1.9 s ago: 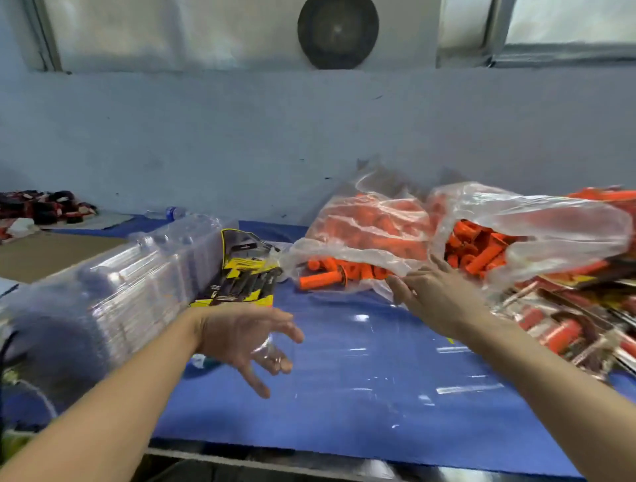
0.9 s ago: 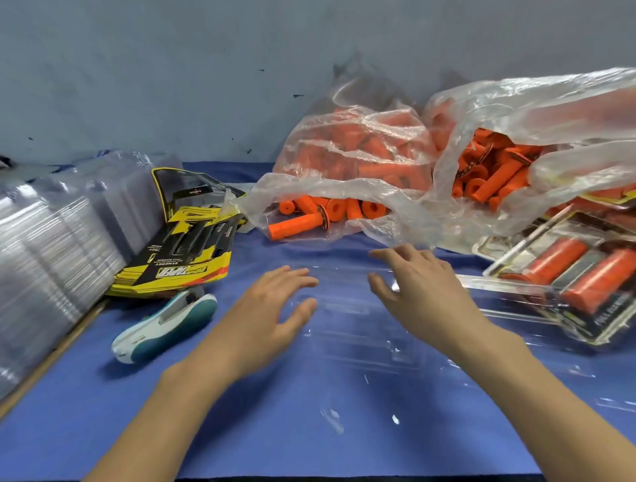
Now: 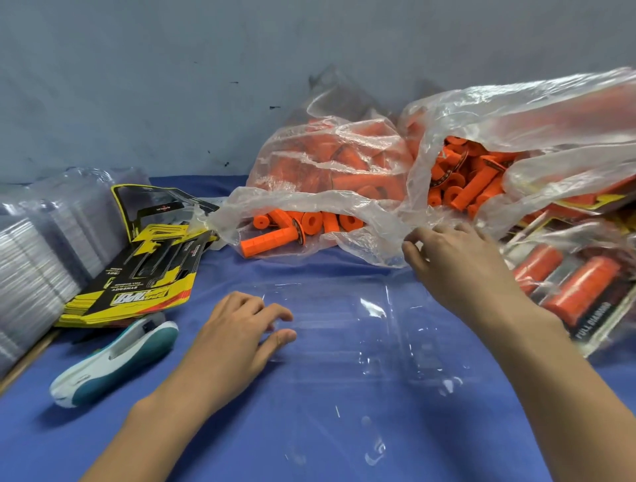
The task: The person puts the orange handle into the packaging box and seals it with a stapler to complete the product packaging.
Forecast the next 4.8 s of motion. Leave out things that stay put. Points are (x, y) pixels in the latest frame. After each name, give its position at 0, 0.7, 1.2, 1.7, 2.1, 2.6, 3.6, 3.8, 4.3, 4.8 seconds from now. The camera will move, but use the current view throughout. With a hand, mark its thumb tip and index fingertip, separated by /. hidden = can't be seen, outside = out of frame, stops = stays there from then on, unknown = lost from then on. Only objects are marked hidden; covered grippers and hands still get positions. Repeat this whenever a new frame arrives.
clear plastic clamshell box: (393, 333) (395, 311) (408, 313) (399, 311) (399, 311) (399, 311) (399, 311) (399, 311) (390, 316) (387, 314)
orange handle grip: (270, 241) (281, 236) (291, 239) (317, 263) (322, 315) (309, 298) (322, 250) (294, 241) (230, 262) (261, 263)
left hand: (295, 331)/(294, 318) (275, 238)/(272, 220) (270, 254)/(275, 224) (305, 283)/(310, 254) (301, 247)/(309, 240) (276, 239)/(276, 238) (297, 257)/(289, 250) (257, 233)/(249, 238) (191, 260)/(199, 281) (232, 260)/(238, 270)
right hand: (409, 239)/(410, 246) (363, 259)/(353, 249) (364, 244)/(365, 217) (349, 237)/(336, 255) (324, 245)/(315, 269) (300, 239)/(277, 251) (304, 263)/(293, 234) (348, 230)/(337, 204) (344, 266)/(333, 243) (323, 280)/(313, 256)

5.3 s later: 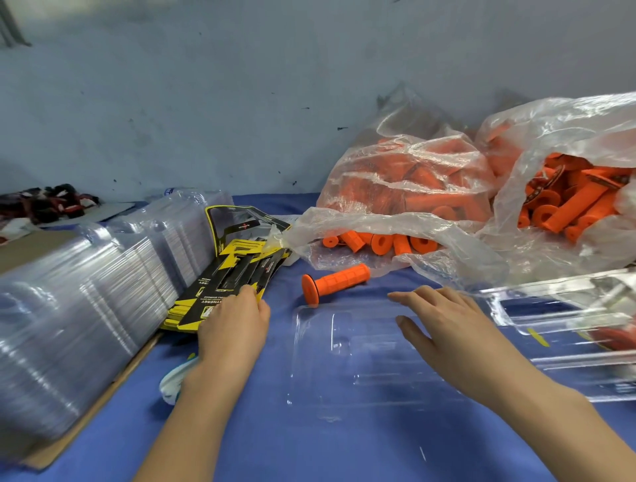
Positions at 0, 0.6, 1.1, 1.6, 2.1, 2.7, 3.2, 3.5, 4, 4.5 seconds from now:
black and yellow insert card: hidden hidden (222, 283) (211, 280) (154, 298) (84, 267) (228, 269) (329, 281) (389, 280) (363, 308)
stack of black and yellow cards: (229, 281) (222, 280) (210, 290) (206, 285) (217, 294) (221, 285) (224, 291) stops
left hand: (258, 295)/(251, 294) (237, 292)/(237, 304) (226, 302)/(234, 302) (213, 301)/(207, 306) (145, 256)/(151, 273) (37, 216)/(55, 232) (178, 239)/(193, 248) (267, 281)/(266, 276) (303, 300)/(307, 300) (290, 273)/(294, 270)
right hand: (399, 314)/(385, 285) (386, 322)/(371, 289) (360, 350)/(347, 321) (220, 323)/(208, 288) (253, 313)/(247, 305) (263, 298)/(230, 272) (338, 238)/(326, 245) (420, 295)/(415, 277) (464, 300)/(470, 299) (453, 271)/(436, 285)

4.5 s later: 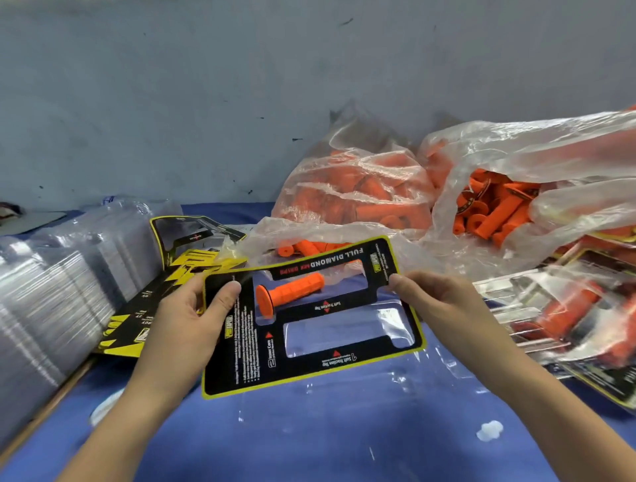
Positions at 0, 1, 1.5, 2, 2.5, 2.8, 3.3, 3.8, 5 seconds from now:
black and yellow insert card: (313, 316) (332, 356) (334, 358) (336, 358) (335, 353) (338, 357) (339, 361) (339, 360) (332, 362)
left hand: (239, 285)/(244, 282) (275, 315)/(272, 326) (264, 307)/(245, 291) (278, 359)/(276, 339) (260, 345)/(268, 341) (234, 377)/(253, 390) (219, 405)/(240, 428) (234, 364)/(261, 358) (423, 404)/(421, 375)
right hand: (394, 277)/(380, 290) (407, 313)/(399, 305) (404, 316)/(397, 310) (403, 318)/(395, 312) (403, 319)/(396, 314) (407, 323)/(403, 322) (406, 321)/(402, 317) (406, 319)/(400, 317) (406, 313)/(396, 310)

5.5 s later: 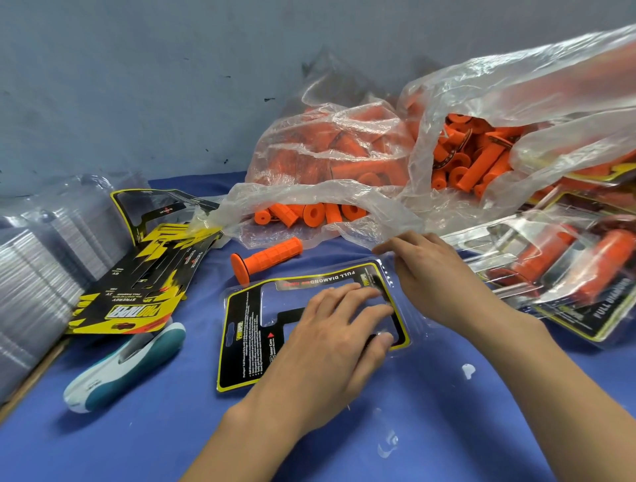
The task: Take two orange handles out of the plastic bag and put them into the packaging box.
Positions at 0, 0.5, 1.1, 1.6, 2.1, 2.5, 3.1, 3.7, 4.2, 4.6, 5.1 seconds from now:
orange handle grip: (268, 258) (268, 258) (257, 247) (320, 229) (315, 240) (290, 240) (301, 284) (316, 295) (320, 299) stops
left hand: (385, 334)/(385, 310) (238, 252)/(221, 262) (221, 230)/(211, 248) (294, 228)/(278, 230) (298, 264)/(284, 239) (245, 247)/(238, 250) (259, 278)/(259, 302) (274, 284)/(269, 317) (258, 274)/(249, 277) (196, 275)/(197, 282) (212, 281)/(209, 289)
right hand: (396, 254)/(373, 248) (399, 240)/(376, 228) (374, 238)/(360, 217) (324, 253)/(322, 221) (323, 265)/(323, 231) (310, 257)/(302, 216) (378, 251)/(372, 237) (368, 261)/(365, 246) (370, 261)/(365, 250) (394, 256)/(370, 240) (410, 246)/(379, 227)

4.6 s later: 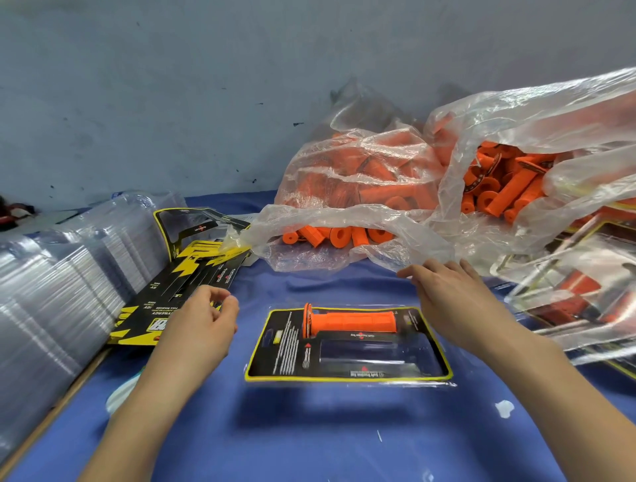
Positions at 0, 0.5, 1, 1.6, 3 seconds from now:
black and yellow insert card: (348, 345) (348, 345) (348, 345) (353, 352) (368, 346)
left hand: (231, 294)/(232, 300) (246, 300)/(243, 308) (266, 354)/(263, 367) (274, 396)/(263, 348) (318, 306)/(308, 317)
right hand: (424, 282)/(398, 264) (441, 272)/(408, 253) (431, 292)/(417, 279) (435, 298)/(430, 305) (432, 297)/(424, 304)

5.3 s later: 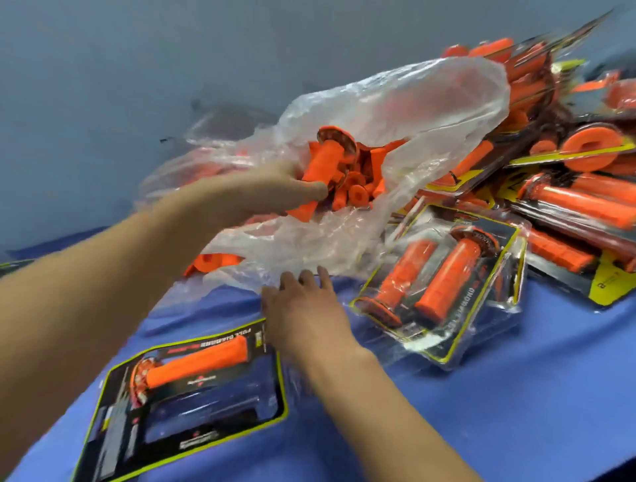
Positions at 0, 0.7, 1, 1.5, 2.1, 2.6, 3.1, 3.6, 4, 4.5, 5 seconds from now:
clear plastic clamshell box: (293, 358) (207, 392) (207, 392) (207, 392) (295, 360) (297, 360) (284, 366) (289, 363) (288, 363) (284, 365) (288, 367)
orange handle grip: (320, 173) (85, 336) (92, 332) (105, 326) (226, 377) (228, 401) (222, 402) (222, 402) (222, 402) (224, 399) (228, 401)
left hand: (324, 191)/(316, 201) (92, 370)/(82, 328) (90, 369)/(76, 322) (83, 367)/(77, 322) (174, 412)/(188, 375) (184, 432)/(205, 393) (82, 397)/(108, 370) (102, 392)/(124, 365) (90, 395)/(113, 373) (237, 452)/(252, 421) (263, 447)/(273, 418)
right hand: (275, 310)/(268, 298) (70, 304)/(90, 285) (72, 353)/(98, 315) (109, 325)/(136, 321) (260, 324)/(265, 307) (265, 325)/(267, 313) (268, 327)/(267, 317) (275, 333)/(270, 324) (273, 332)/(274, 326) (268, 328)/(273, 324) (265, 326)/(269, 320)

